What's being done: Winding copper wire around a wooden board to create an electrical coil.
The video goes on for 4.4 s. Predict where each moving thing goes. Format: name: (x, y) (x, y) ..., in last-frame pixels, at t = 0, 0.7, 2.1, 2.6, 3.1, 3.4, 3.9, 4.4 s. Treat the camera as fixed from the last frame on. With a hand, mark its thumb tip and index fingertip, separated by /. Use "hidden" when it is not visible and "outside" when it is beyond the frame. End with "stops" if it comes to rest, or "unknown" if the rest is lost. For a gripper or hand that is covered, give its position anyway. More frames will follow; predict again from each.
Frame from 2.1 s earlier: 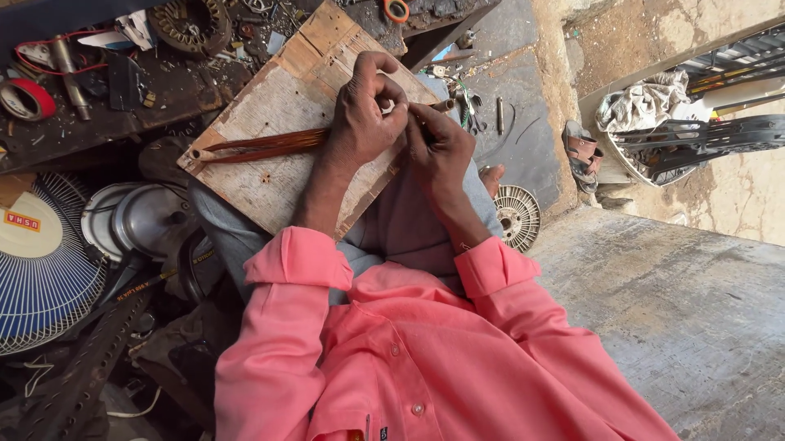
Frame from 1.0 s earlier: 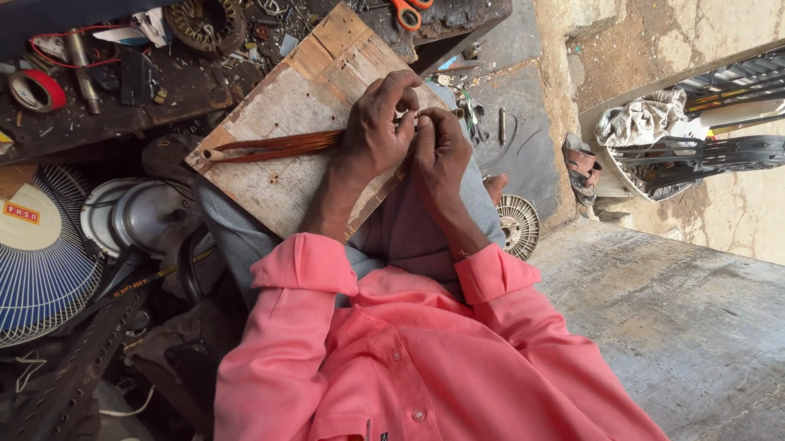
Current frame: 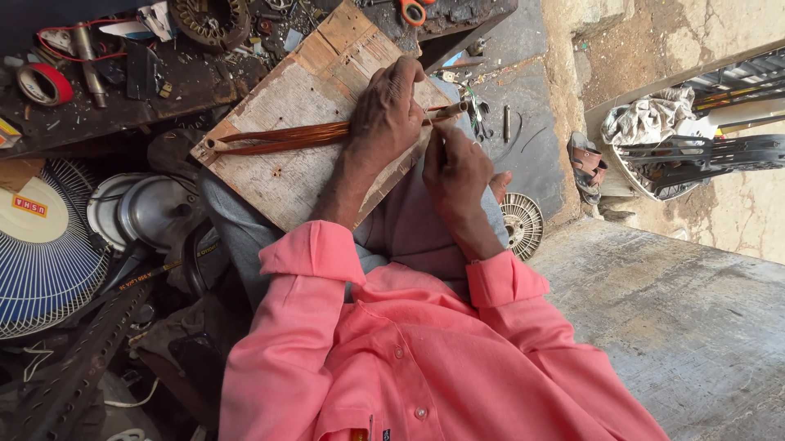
orange-handled scissors: (410, 4) (410, 4) outside (436, 170) (447, 152) (445, 146) (440, 139) (435, 134)
white tying thread: (433, 119) (426, 120) (422, 108) (423, 109) (423, 111) (417, 107) stops
left hand: (408, 98)/(416, 75) (422, 101)/(416, 96) (420, 96)/(416, 89) (419, 96)/(418, 89) (423, 100)/(420, 94) (423, 100)/(419, 93) (419, 99)/(417, 94) (421, 105)/(416, 102)
right hand: (437, 132)/(438, 126) (432, 131)/(428, 129) (442, 5)/outside (449, 193)/(416, 168) (460, 173)/(426, 153) (458, 170)/(426, 147) (457, 156)/(422, 142) (441, 154)/(416, 137)

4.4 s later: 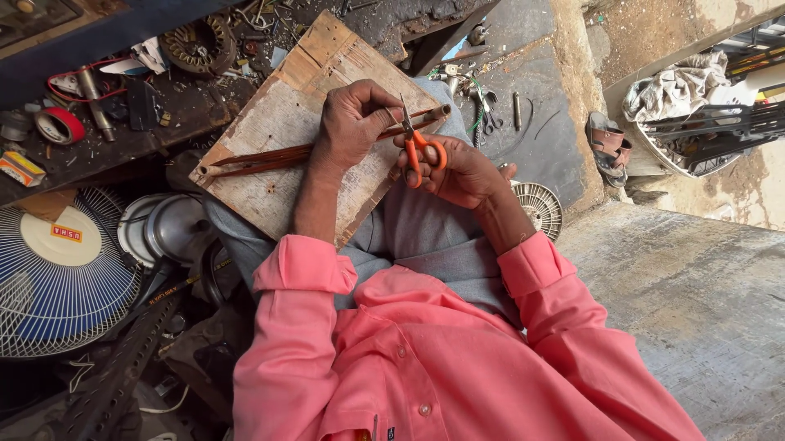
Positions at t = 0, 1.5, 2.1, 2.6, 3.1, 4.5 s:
copper wire coil: (307, 152) (316, 154) (320, 137) (326, 140) (315, 145) (322, 142)
orange-handled scissors: (415, 141) (368, 2) stops
left hand: (401, 112)/(396, 109) (409, 173)/(402, 176) (420, 130)/(418, 105) (435, 129)/(423, 111) (394, 139)/(393, 131) (180, 197)/(166, 185)
right hand: (423, 160)/(399, 144) (433, 181)/(433, 180) (484, 117)/(476, 100) (482, 115)/(483, 113) (428, 138)/(425, 119) (357, 159)/(362, 148)

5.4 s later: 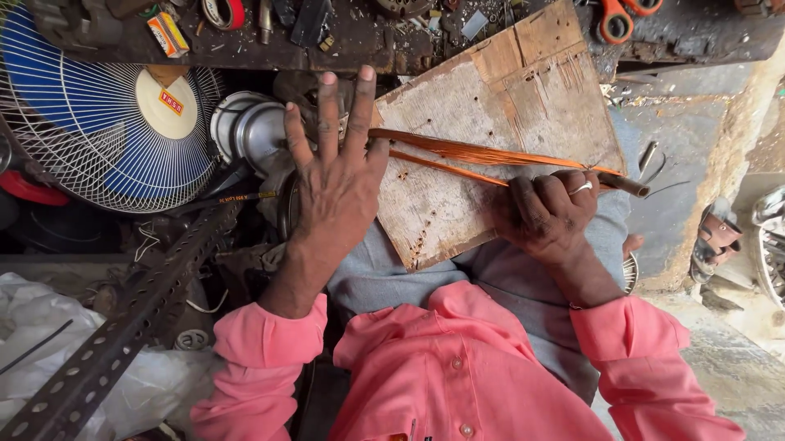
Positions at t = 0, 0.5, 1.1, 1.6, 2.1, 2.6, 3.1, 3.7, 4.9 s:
wooden winding board with two pegs: (488, 135) (493, 136) (494, 132) (502, 151) (495, 159) (490, 163) (478, 169) (478, 159) (476, 161)
copper wire coil: (485, 159) (488, 160) (488, 155) (498, 162) (498, 166) (493, 161) (501, 170) (497, 161) (491, 147)
left hand: (377, 153)/(369, 154) (381, 159)/(379, 154) (375, 148)/(365, 163) (377, 153)/(367, 154) (383, 155)/(368, 160) (380, 157)/(374, 166) (329, 142)/(339, 117) (367, 169)/(373, 149) (372, 158)/(354, 132)
right hand: (504, 190)/(516, 178) (506, 190)/(516, 179) (506, 185)/(518, 175) (511, 191)/(527, 177) (508, 194)/(522, 178) (521, 218)/(504, 188) (403, 187)/(405, 154) (397, 161)/(384, 138) (398, 141)/(411, 135)

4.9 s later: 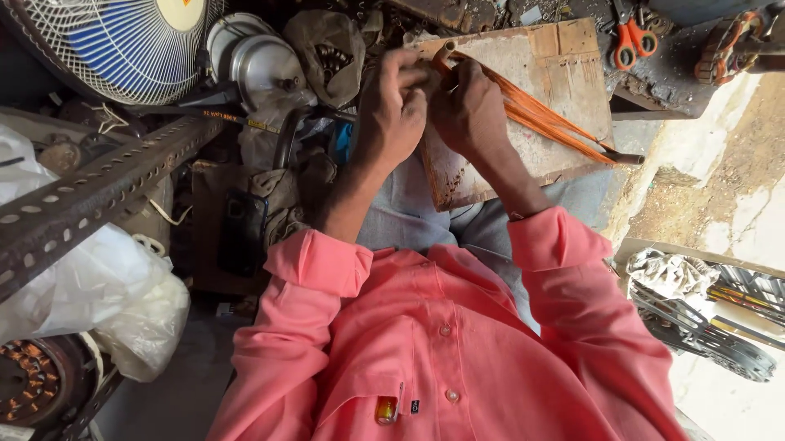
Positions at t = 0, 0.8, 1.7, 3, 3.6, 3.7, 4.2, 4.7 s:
copper wire coil: (525, 108) (528, 125) (536, 123) (539, 125) (542, 130) (546, 127) (550, 132) (533, 123)
left hand: (415, 88)/(412, 53) (418, 86)/(416, 59) (451, 86)/(449, 78) (445, 81)/(441, 85) (437, 84)/(445, 83) (424, 92)/(432, 89) (440, 110)/(430, 111) (449, 82)/(479, 50)
right hand: (441, 82)/(452, 81) (450, 87)/(448, 92) (485, 142)/(487, 106) (461, 95)/(463, 92) (455, 97)/(453, 93) (455, 96)/(452, 91) (460, 102)/(459, 95) (453, 115)/(460, 101)

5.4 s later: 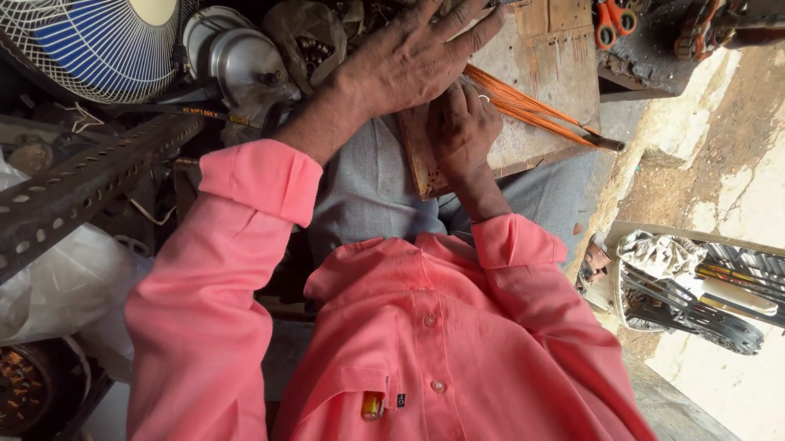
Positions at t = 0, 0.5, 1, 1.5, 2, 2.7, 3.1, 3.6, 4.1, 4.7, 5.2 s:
copper wire coil: (515, 103) (521, 100) (528, 105) (524, 105) (541, 115) (520, 105) (514, 95) (515, 94) (515, 94) (505, 101) (527, 105)
left hand: (455, 60)/(465, 23) (400, 45)/(401, 42) (416, 82)/(412, 65) (417, 72)/(411, 59) (419, 67)/(412, 61) (420, 72)/(417, 68) (420, 62)/(430, 48) (425, 60)/(432, 44) (427, 68)/(423, 40) (401, 58)/(393, 29) (420, 65)/(421, 52)
right hand: (438, 95)/(443, 82) (444, 69)/(435, 51) (441, 76)/(432, 62) (433, 44)/(432, 43) (462, 59)/(471, 59) (433, 80)/(430, 67) (439, 67)/(439, 57) (446, 62)/(452, 51) (445, 62)/(443, 51) (444, 59)/(439, 57) (445, 63)/(447, 61)

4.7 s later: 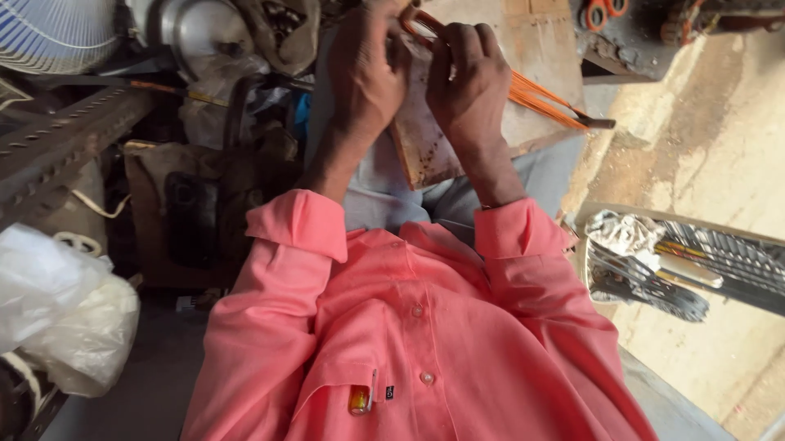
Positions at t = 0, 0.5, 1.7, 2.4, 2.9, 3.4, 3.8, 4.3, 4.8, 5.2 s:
copper wire coil: (515, 86) (538, 91) (533, 77) (525, 78) (527, 82) (527, 79) (537, 80) stops
orange-handled scissors: (601, 6) (601, 6) hidden hidden hidden hidden hidden outside (616, 7) (586, 19)
white tying thread: hidden (436, 35) hidden hidden hidden hidden (445, 24) (411, 44) (423, 44) (425, 39)
left hand: (404, 35)/(398, 2) (425, 43)/(427, 29) (441, 26)/outside (420, 45)/(429, 20) (413, 57)/(427, 23) (429, 43)/(427, 25) (455, 31)/(432, 24) (406, 51)/(400, 47) (420, 52)/(414, 46) (418, 52)/(417, 40)
right hand: (451, 37)/(446, 35) (452, 42)/(454, 39) (457, 28)/(456, 24) (445, 29)/(447, 40) (448, 32)/(444, 41) (447, 36)/(443, 40) (450, 130)/(468, 85) (622, 28)/(619, 16) outside (540, 41)/(543, 28)

